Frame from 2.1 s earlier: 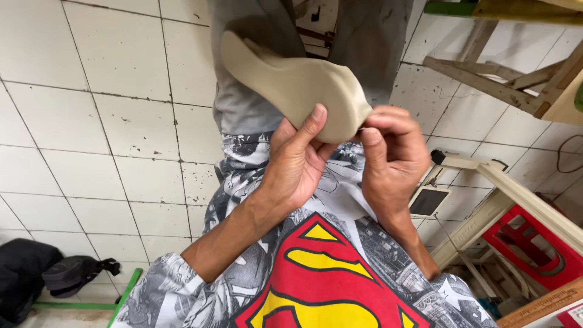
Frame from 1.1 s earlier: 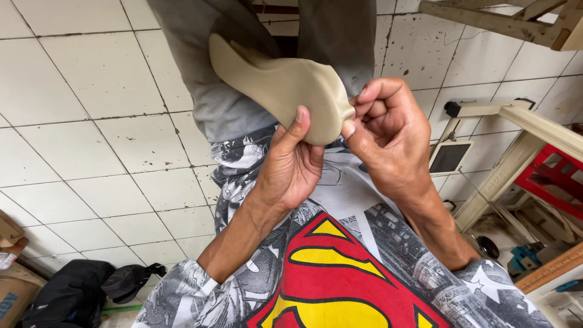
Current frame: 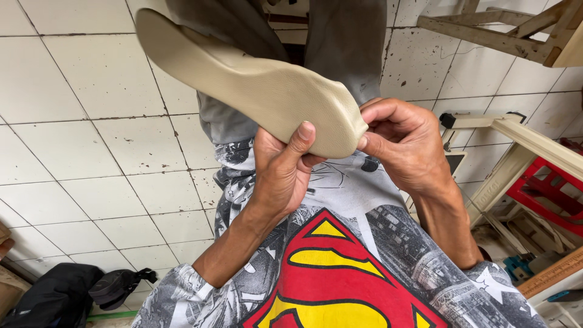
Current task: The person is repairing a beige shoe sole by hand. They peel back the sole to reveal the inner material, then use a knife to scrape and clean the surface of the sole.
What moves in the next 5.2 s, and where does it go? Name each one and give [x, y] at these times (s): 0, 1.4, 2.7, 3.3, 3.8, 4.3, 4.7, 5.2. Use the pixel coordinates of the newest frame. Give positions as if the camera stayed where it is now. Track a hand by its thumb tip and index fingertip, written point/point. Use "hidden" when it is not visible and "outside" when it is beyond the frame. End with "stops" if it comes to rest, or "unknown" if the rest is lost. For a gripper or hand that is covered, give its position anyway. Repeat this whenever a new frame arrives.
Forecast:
beige shoe sole: [257, 87] [238, 97] [237, 100] [223, 109] [224, 106] [191, 119] [188, 152] [183, 135]
left hand: [309, 125]/[307, 102] [309, 137]/[299, 114] [300, 144]/[296, 118] [312, 157]/[305, 130] [308, 158]/[298, 130] [312, 160]/[299, 138] [306, 169]/[293, 146] [239, 158]/[239, 104]
right hand: [357, 140]/[357, 125] [347, 153]/[351, 145] [351, 156]/[350, 148] [357, 166]/[350, 163] [350, 162]/[336, 152] [346, 143]/[335, 136] [344, 155]/[334, 159] [311, 167]/[311, 159]

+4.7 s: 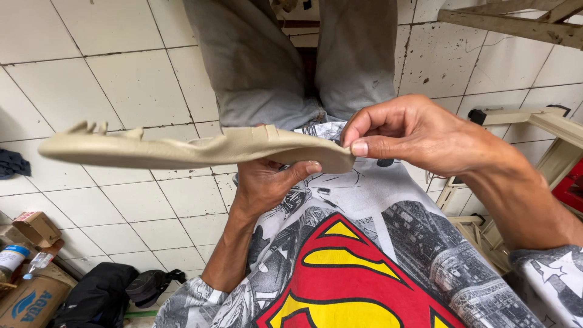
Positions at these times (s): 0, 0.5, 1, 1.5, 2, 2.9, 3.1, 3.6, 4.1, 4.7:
beige shoe sole: [206, 150] [199, 133] [154, 108] [198, 79] [246, 88] [215, 118] [168, 129] [183, 119] [208, 106] [196, 111]
left hand: [318, 165]/[305, 143] [250, 153]/[251, 103] [207, 106]/[229, 76] [203, 116]/[211, 96] [263, 136]/[216, 113] [222, 152]/[218, 128] [170, 160]/[196, 138] [202, 159]/[177, 136] [230, 167]/[189, 142] [235, 158]/[208, 136]
right hand: [355, 149]/[346, 154] [321, 161]/[321, 153] [255, 182]/[259, 173] [272, 149]/[264, 144] [285, 156]/[275, 157] [294, 153]/[279, 143] [280, 177]/[269, 173] [266, 169]/[258, 167] [275, 172]/[276, 173] [287, 169]/[285, 162]

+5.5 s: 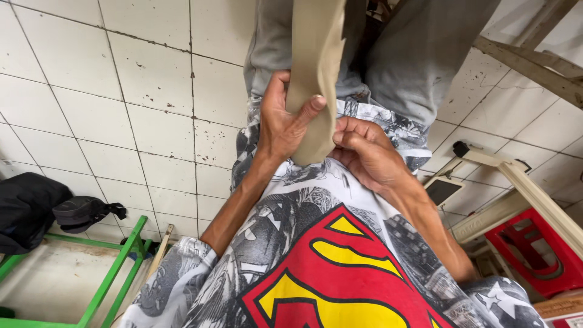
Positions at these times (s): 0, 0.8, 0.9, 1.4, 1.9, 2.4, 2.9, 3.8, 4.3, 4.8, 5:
beige shoe sole: [315, 59] [312, 56] [313, 55] [315, 51] [306, 46] [305, 48] [315, 57] [326, 50] [319, 45] [362, 58] [366, 63]
left hand: [324, 100]/[304, 80] [315, 70]/[306, 76] [315, 70]/[306, 76] [318, 70]/[310, 72] [306, 55]/[301, 65] [303, 56]/[301, 61] [318, 64]/[314, 72] [318, 61]/[327, 79] [304, 45]/[333, 65] [347, 51]/[370, 79] [348, 54]/[371, 91]
right hand: [333, 138]/[329, 134] [341, 114]/[336, 111] [338, 115]/[333, 112] [331, 115]/[325, 114] [351, 105]/[336, 111] [340, 115]/[325, 116] [337, 125]/[337, 129] [333, 109]/[337, 103] [356, 114]/[343, 120] [374, 145]/[374, 146] [377, 139]/[378, 147]

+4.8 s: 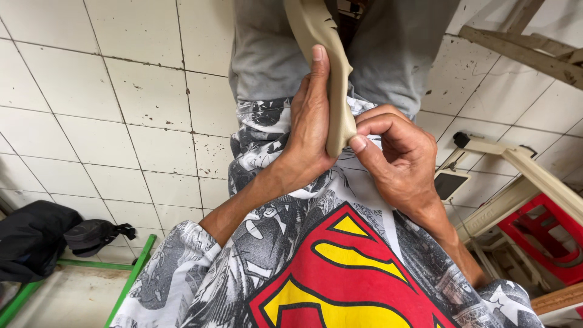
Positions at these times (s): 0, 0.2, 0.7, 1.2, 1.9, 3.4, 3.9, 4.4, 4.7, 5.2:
beige shoe sole: [332, 55] [338, 59] [332, 52] [334, 48] [333, 54] [333, 52] [337, 56] [328, 45] stops
left hand: [317, 49]/[346, 75] [319, 52]/[348, 86] [312, 51]/[340, 91] [314, 48]/[343, 82] [314, 52]/[344, 92] [315, 50]/[345, 90] [320, 52]/[344, 87] [352, 120]/[311, 55] [360, 133]/[322, 40] [308, 36]/[339, 70]
right hand: [354, 137]/[355, 139] [357, 132]/[360, 140] [342, 127]/[353, 128] [350, 125]/[351, 121] [349, 117]/[352, 126] [354, 112]/[351, 111] [347, 112]/[346, 117] [342, 103]/[347, 100] [352, 134]/[351, 126] [348, 135]/[351, 128]

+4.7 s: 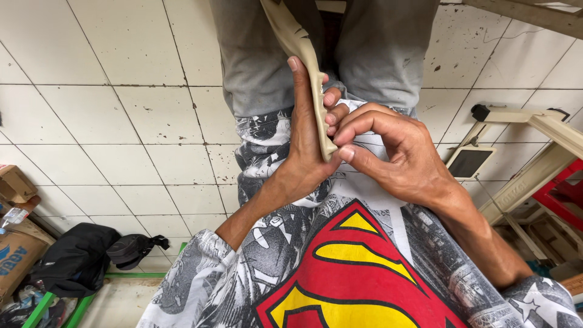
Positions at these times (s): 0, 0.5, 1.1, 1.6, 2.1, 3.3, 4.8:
beige shoe sole: [308, 60] [307, 61] [310, 61] [302, 62] [297, 61] [294, 61] [327, 90]
left hand: [345, 151]/[301, 58] [284, 59]/[323, 83] [284, 61]/[325, 84] [280, 57]/[328, 72] [280, 53]/[320, 71] [277, 54]/[317, 70] [332, 106]/[328, 74]
right hand: [340, 149]/[339, 141] [337, 150]/[340, 142] [335, 141]/[339, 142] [324, 132]/[328, 128] [324, 145]/[327, 144] [314, 139]/[318, 140] [352, 94]/[356, 51]

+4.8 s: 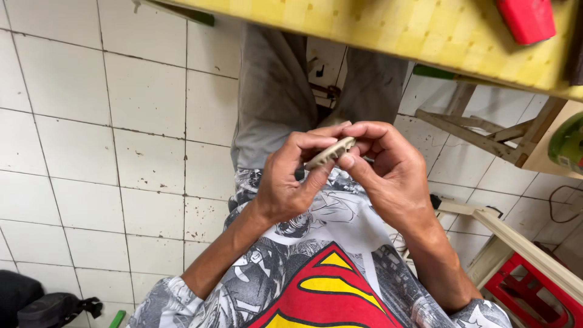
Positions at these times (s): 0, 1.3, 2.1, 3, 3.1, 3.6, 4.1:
beige shoe sole: [330, 153] [365, 181] [357, 180] [348, 158] [349, 157] [353, 148] [351, 150]
left hand: [333, 162]/[332, 143] [369, 180]/[357, 158] [365, 152]/[361, 153] [351, 116]/[348, 124] [348, 114]/[349, 125] [332, 130]/[346, 124] [329, 122]/[340, 138]
right hand: [345, 158]/[349, 133] [399, 156]/[371, 153] [377, 140]/[368, 139] [376, 130]/[361, 141] [376, 128]/[362, 140] [388, 112]/[367, 120] [386, 116]/[363, 126]

